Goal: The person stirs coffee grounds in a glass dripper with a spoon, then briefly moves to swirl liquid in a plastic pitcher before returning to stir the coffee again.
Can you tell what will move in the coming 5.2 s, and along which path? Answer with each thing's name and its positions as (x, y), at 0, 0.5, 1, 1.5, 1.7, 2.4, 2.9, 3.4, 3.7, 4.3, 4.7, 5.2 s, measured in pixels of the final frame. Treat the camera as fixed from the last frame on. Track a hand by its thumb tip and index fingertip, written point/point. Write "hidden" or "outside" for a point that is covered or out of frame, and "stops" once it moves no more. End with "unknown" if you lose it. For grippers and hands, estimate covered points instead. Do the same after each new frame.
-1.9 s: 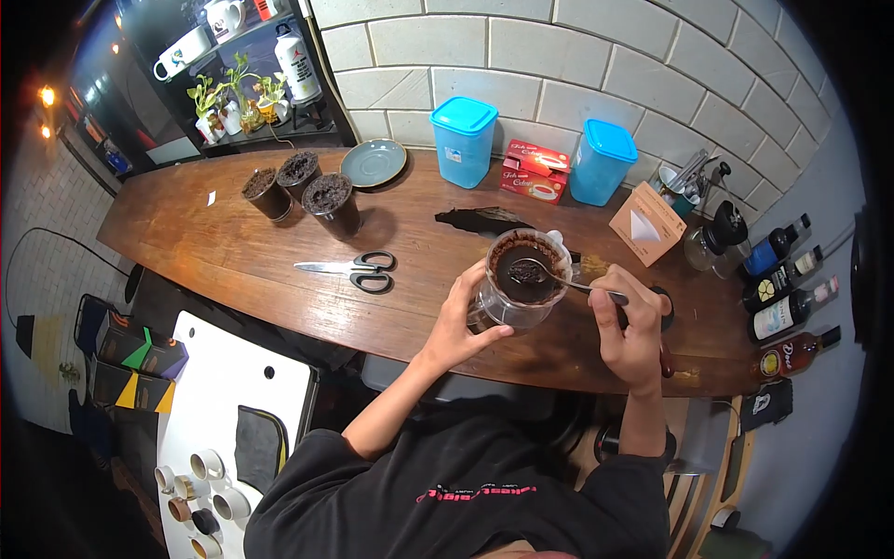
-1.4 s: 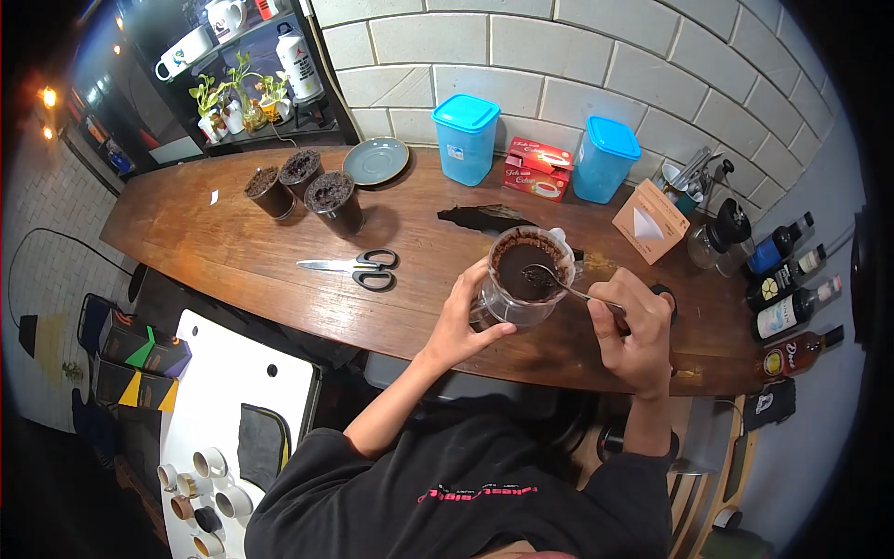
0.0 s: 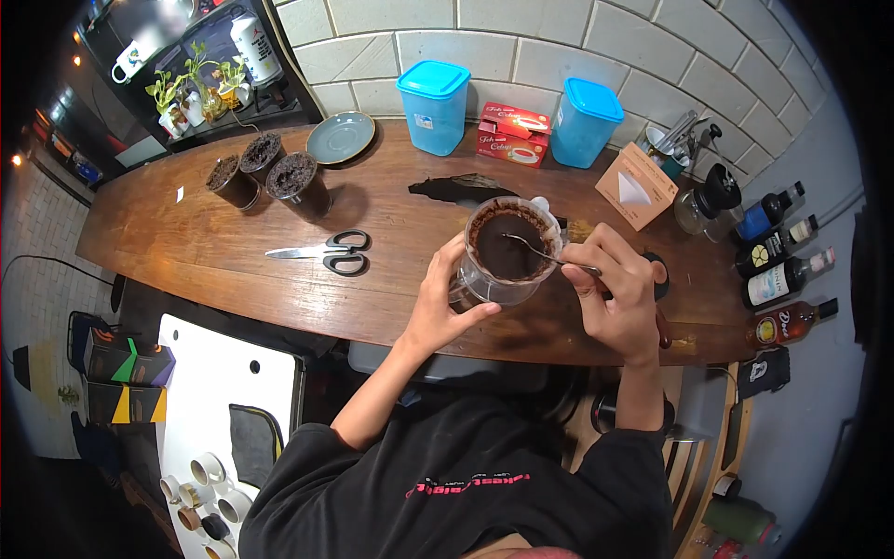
metal spoon: (549, 257) (546, 258) (569, 243) (559, 234) (569, 229) (551, 278) (549, 261) (543, 255) (529, 265) (562, 252) (562, 245) (560, 244)
right hand: (562, 269)/(568, 259) (553, 269)/(558, 259) (584, 230)/(581, 253) (593, 217)/(583, 239) (603, 216)/(592, 238) (570, 282)/(576, 278) (563, 269)/(572, 263) (553, 275)/(565, 264) (541, 283)/(549, 271) (580, 240)/(577, 263) (600, 231)/(586, 254) (600, 245)/(593, 256)

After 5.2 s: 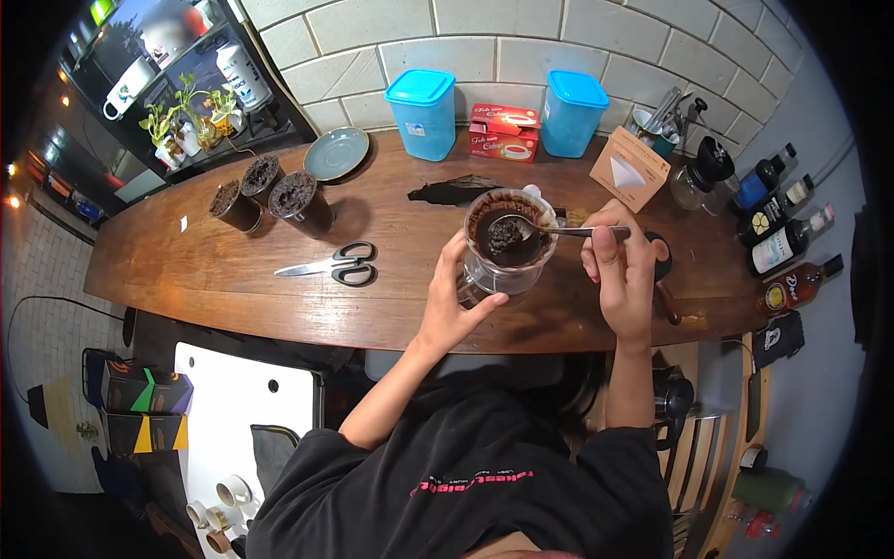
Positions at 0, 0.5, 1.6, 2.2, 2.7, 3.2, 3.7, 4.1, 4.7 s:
metal spoon: (557, 231) (547, 242) (544, 233) (563, 220) (556, 213) (558, 220) (557, 223) (520, 220) (533, 214)
right hand: (595, 227)/(590, 239) (558, 242)/(565, 240) (553, 230)/(564, 235) (583, 198)/(583, 224) (593, 192)/(588, 216) (583, 215)/(592, 218) (571, 224)/(581, 213) (553, 210)/(540, 202) (562, 207)/(551, 197)

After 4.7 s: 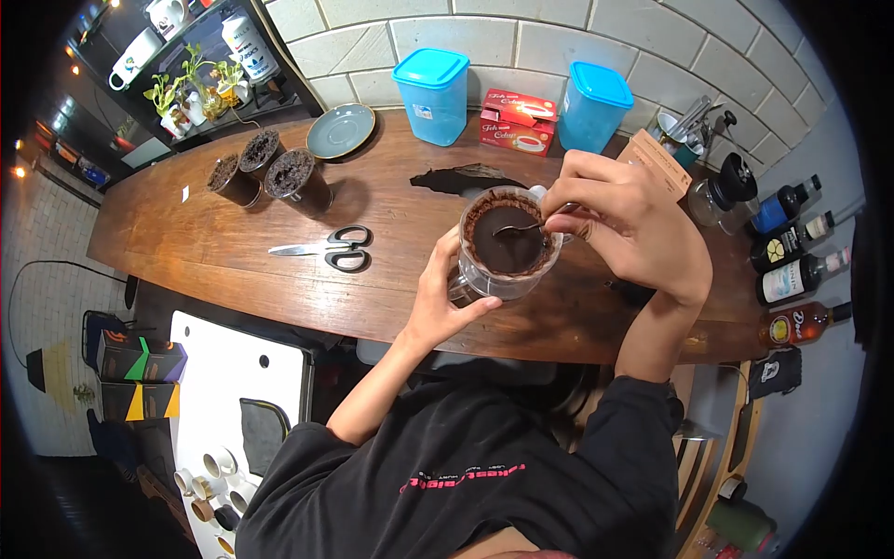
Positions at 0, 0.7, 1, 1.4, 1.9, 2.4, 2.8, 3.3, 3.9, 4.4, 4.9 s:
metal spoon: (534, 225) (530, 214) (533, 224) (535, 227) (528, 231) (537, 204) (521, 231) (530, 229) (528, 232) (538, 241) (539, 237)
right hand: (567, 221)/(555, 209) (551, 213)/(546, 199) (528, 232)/(538, 223) (555, 223)/(557, 201) (539, 226)/(534, 208) (563, 198)/(569, 189) (538, 230)/(536, 210) (544, 224)/(533, 198) (543, 222)/(543, 208) (546, 224)/(544, 210) (554, 224)/(541, 207)

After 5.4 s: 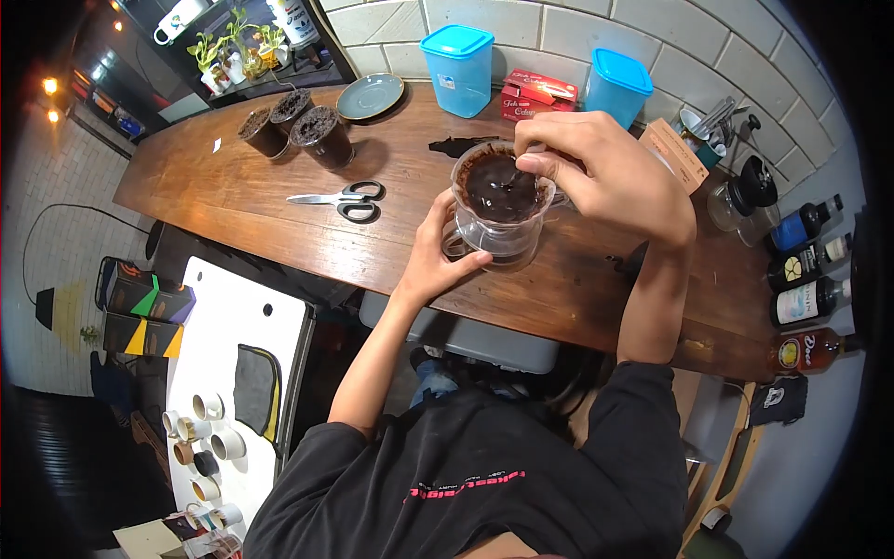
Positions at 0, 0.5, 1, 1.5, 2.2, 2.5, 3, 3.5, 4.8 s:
right hand: (525, 166)/(517, 143) (527, 168)/(524, 153) (529, 166)/(535, 155) stops

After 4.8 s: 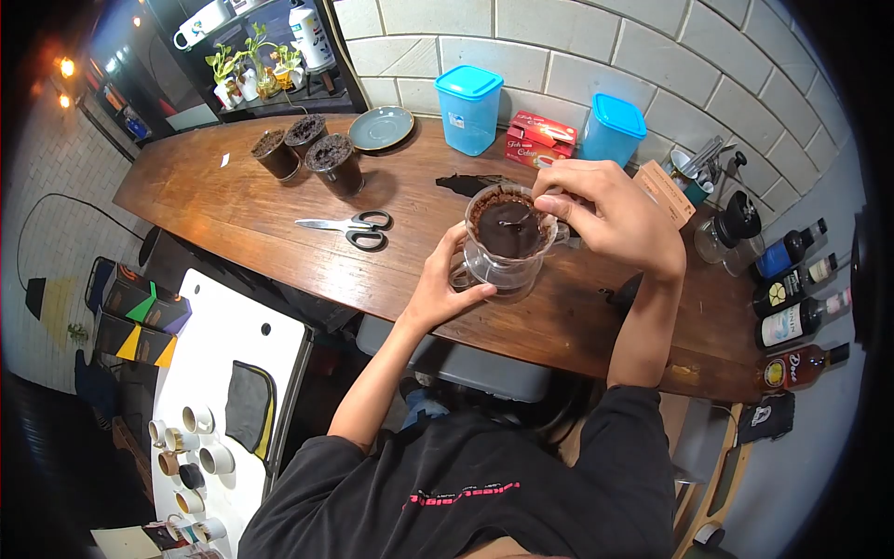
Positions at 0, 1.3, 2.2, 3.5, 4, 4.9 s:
metal spoon: (529, 212) (559, 191) stops
left hand: (498, 290)/(476, 222) (489, 290)/(456, 213) (551, 405)/(530, 380) (506, 362)/(512, 345) (547, 418)/(584, 373) (537, 456)/(588, 388)
right hand: (543, 207)/(543, 195) (614, 152)/(626, 153) (720, 490)/(732, 486) (586, 404)/(587, 398) (547, 424)/(605, 370) (522, 458)/(607, 398)

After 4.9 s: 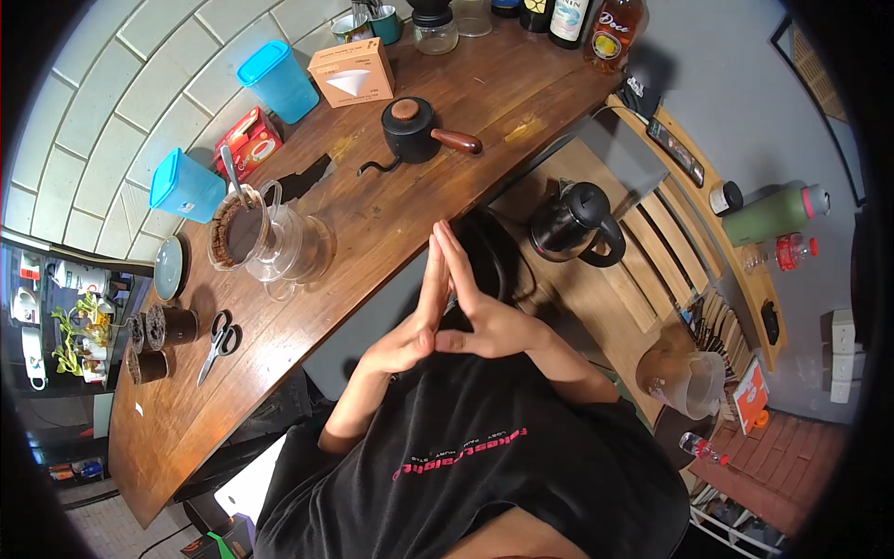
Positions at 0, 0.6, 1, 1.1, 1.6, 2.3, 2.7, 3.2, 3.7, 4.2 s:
translucent plastic pitcher: (682, 377) (682, 377) (682, 377) (682, 377) (682, 377) (682, 377) (689, 382) (692, 377) (698, 370) (722, 366)
left hand: (420, 343)/(431, 243) (439, 290)/(437, 232) (457, 272)/(463, 229) (451, 251)/(481, 244) (577, 300)/(578, 305) (689, 322)/(683, 318) (696, 366)/(695, 347) (692, 352)/(698, 341) (692, 342)/(697, 336) (701, 335)/(703, 330)
right hand: (433, 353)/(444, 232) (458, 308)/(453, 229) (474, 313)/(451, 253) (484, 314)/(458, 276) (628, 361)/(612, 352) (734, 389)/(733, 398) (719, 387)/(715, 398) (714, 389)/(708, 403) (715, 389)/(713, 399) (731, 388)/(728, 398)

